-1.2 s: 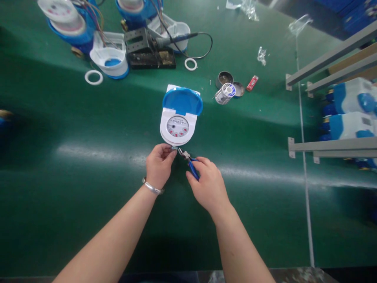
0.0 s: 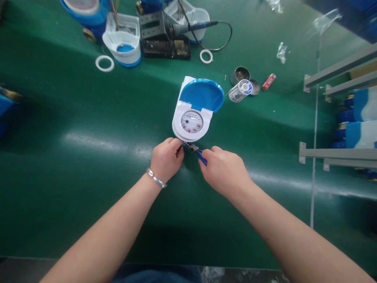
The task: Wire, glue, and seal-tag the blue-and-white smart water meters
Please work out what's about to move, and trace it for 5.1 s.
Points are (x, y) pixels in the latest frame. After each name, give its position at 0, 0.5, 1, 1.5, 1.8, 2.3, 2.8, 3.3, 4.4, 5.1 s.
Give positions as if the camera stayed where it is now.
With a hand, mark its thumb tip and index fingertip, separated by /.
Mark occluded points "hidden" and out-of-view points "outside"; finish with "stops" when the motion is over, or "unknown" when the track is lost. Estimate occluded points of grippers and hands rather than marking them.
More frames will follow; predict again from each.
blue-handled cutting pliers: (199, 153) (197, 153) (199, 153) (200, 153) (199, 152) (202, 165) (224, 147) (229, 145) stops
left hand: (180, 148)/(181, 151) (180, 147)/(182, 150) (180, 147)/(183, 148) (180, 147)/(182, 148) (181, 147)/(183, 147) (169, 159)/(172, 158) (105, 226)/(108, 212) (187, 100)/(193, 109) unknown
right hand: (202, 158)/(204, 160) (200, 160)/(205, 161) (202, 163)/(205, 160) (204, 159)/(206, 161) (202, 160)/(206, 159) (203, 174)/(207, 174) (222, 150)/(228, 141) (207, 136)/(196, 118) unknown

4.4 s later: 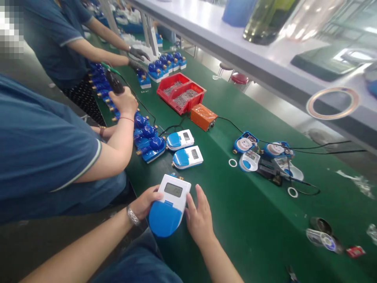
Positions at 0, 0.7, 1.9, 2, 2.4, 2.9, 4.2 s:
blue-and-white smart water meter: (169, 205) (156, 170) (154, 174) (155, 174) (166, 186) (216, 193) (215, 145)
blue-and-white smart water meter: (180, 140) (180, 140) (180, 140) (180, 140) (180, 140) (180, 140) (192, 180)
blue-and-white smart water meter: (188, 157) (188, 157) (188, 157) (188, 157) (188, 157) (188, 157) (199, 204)
left hand: (165, 196)/(176, 189) (154, 165)/(160, 162) (151, 171)/(156, 169) (152, 171)/(157, 169) (159, 200)/(165, 177) (196, 187)/(207, 165) (197, 176)/(195, 172)
right hand: (191, 208)/(185, 195) (174, 175)/(168, 161) (168, 179)/(165, 165) (168, 180)/(164, 166) (189, 189)/(165, 200) (227, 206)/(225, 207) (205, 201)/(215, 202)

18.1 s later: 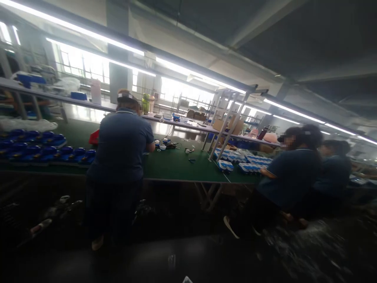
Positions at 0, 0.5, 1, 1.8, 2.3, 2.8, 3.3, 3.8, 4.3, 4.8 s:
blue-and-white smart water meter: hidden (146, 148) (146, 148) (146, 148) (146, 148) (147, 147) (160, 157) (168, 164) (166, 165) (166, 162)
white meter cover with loose red lead: hidden (187, 191) (186, 182) (185, 174) (186, 175) (186, 176) (183, 164) stops

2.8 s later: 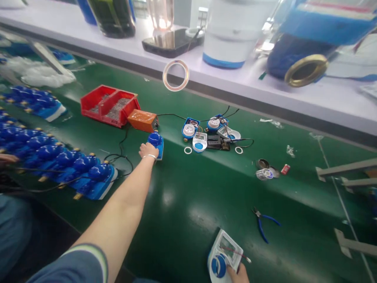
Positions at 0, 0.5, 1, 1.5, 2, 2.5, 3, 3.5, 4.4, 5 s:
blue-handled cutting pliers: (262, 219) (262, 219) (262, 219) (262, 219) (262, 219) (262, 219) (262, 219) (258, 221) (219, 264) (208, 250)
blue-and-white smart water meter: (156, 145) (169, 188) (173, 241) (168, 233) (170, 226) (188, 218) (193, 211) stops
white meter cover with loose red lead: (225, 257) (226, 249) (230, 256) stops
white meter cover with multicolored wiring: hidden hidden (202, 254) (198, 239) (193, 240) (196, 255) (203, 251) (198, 245) (195, 243) (194, 242)
left hand: (159, 148)/(150, 144) (164, 195)/(165, 191) (168, 259)/(169, 245) (165, 251)/(162, 243) (165, 230)/(163, 220) (195, 212)/(188, 209) (194, 198)/(187, 195) (208, 279)/(211, 268) (196, 263)/(186, 234) (197, 262)/(186, 233)
right hand: (228, 261)/(231, 260) (206, 232)/(206, 226) (200, 254)/(202, 236) (207, 247)/(207, 239) (201, 252)/(196, 251) (193, 274)/(193, 280) (211, 259)/(207, 253) (258, 238)/(264, 226) (225, 273)/(215, 255) (211, 254)/(212, 250)

